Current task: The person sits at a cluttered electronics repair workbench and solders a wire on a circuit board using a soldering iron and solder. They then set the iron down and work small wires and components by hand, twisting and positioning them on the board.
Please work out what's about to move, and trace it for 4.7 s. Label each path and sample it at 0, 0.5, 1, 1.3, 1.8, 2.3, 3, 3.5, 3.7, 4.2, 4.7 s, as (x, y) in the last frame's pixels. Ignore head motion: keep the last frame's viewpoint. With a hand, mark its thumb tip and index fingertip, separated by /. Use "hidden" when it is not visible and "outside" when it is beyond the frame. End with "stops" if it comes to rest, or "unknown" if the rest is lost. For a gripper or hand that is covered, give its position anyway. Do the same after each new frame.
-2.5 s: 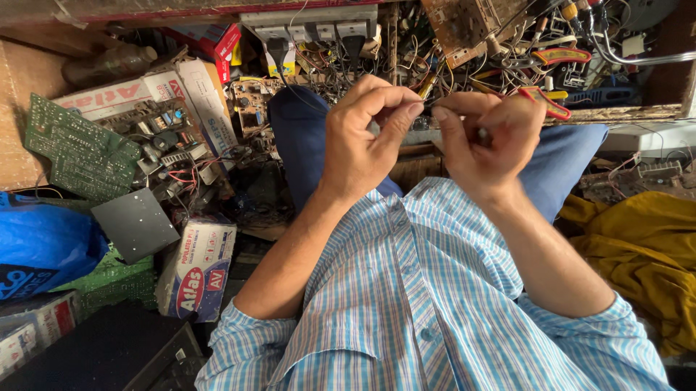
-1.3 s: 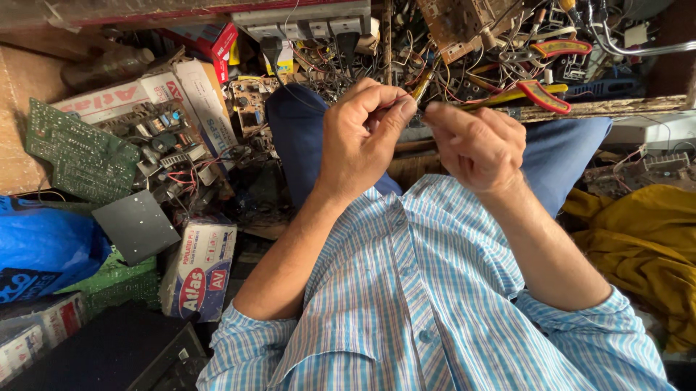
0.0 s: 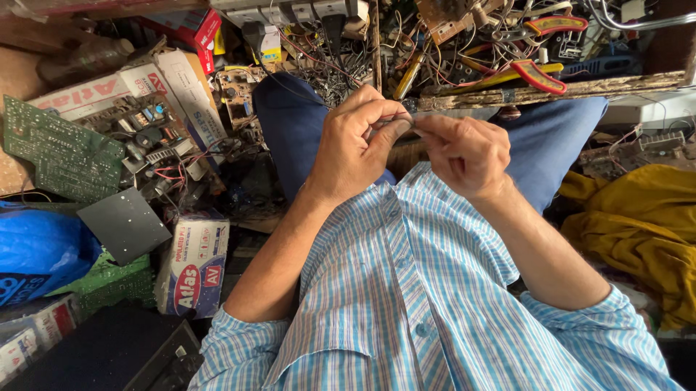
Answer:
large brown circuit board: (457, 13) (457, 13) (457, 13) (457, 13) (457, 13) (457, 13) (457, 13) (457, 13) (457, 13) outside outside
thin red and black wire pair: (411, 122) (408, 117) (389, 110) (407, 104) (412, 124) (414, 116) (416, 89) (386, 58) outside outside outside
left hand: (406, 122)/(404, 116) (408, 119)/(406, 111) (404, 123)/(402, 115) (402, 112)/(404, 107) (402, 126)/(405, 124) (408, 115)/(408, 113) (409, 99)/(414, 93) (401, 73)/(406, 59) (390, 10)/outside outside outside
right hand: (423, 127)/(454, 145) (433, 129)/(454, 153) (434, 133)/(470, 140) (446, 139)/(477, 142) (431, 120)/(464, 141) (451, 111)/(485, 121) (468, 109)/(498, 117) (465, 89)/(491, 87) (482, 78)/(492, 74) (445, 56)/(444, 52) (438, 43)/(462, 14)

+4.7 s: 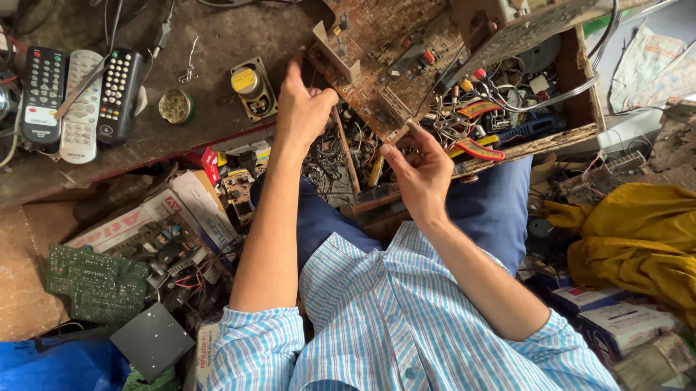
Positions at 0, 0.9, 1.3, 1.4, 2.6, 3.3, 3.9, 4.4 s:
large brown circuit board: (394, 60) (409, 63) (417, 61) (426, 65) (424, 33) stops
thin red and black wire pair: (313, 87) (345, 129) hidden hidden (385, 136) (410, 145) (406, 123) (416, 118)
left hand: (330, 93)/(302, 47) (353, 143)/(329, 97) (376, 162)/(356, 122) (384, 161)/(364, 119) (380, 133)/(387, 120) (407, 150)/(406, 142) (292, 89)/(283, 84) (304, 44)/(277, 24)
right hand: (388, 146)/(401, 122) (449, 155)/(458, 129) (487, 141)/(491, 114) (498, 135)/(500, 109) (415, 153)/(414, 135) (422, 151)/(421, 146) (460, 132)/(461, 127) (478, 120)/(477, 121)

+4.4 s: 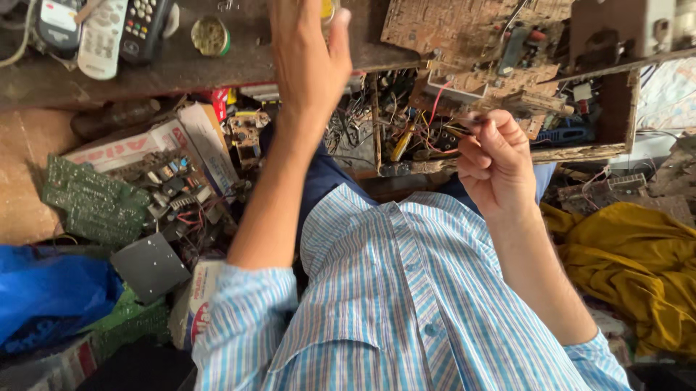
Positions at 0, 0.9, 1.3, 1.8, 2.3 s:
thin red and black wire pair: (437, 111) (419, 69) (422, 67) (424, 77) (426, 81)
left hand: (346, 10)/outside (416, 78)/(428, 59) (419, 37)/(418, 31) (422, 53)/(426, 47) (424, 56)/(427, 49)
right hand: (495, 127)/(493, 127) (472, 89)/(465, 81) (465, 61)/(459, 54) stops

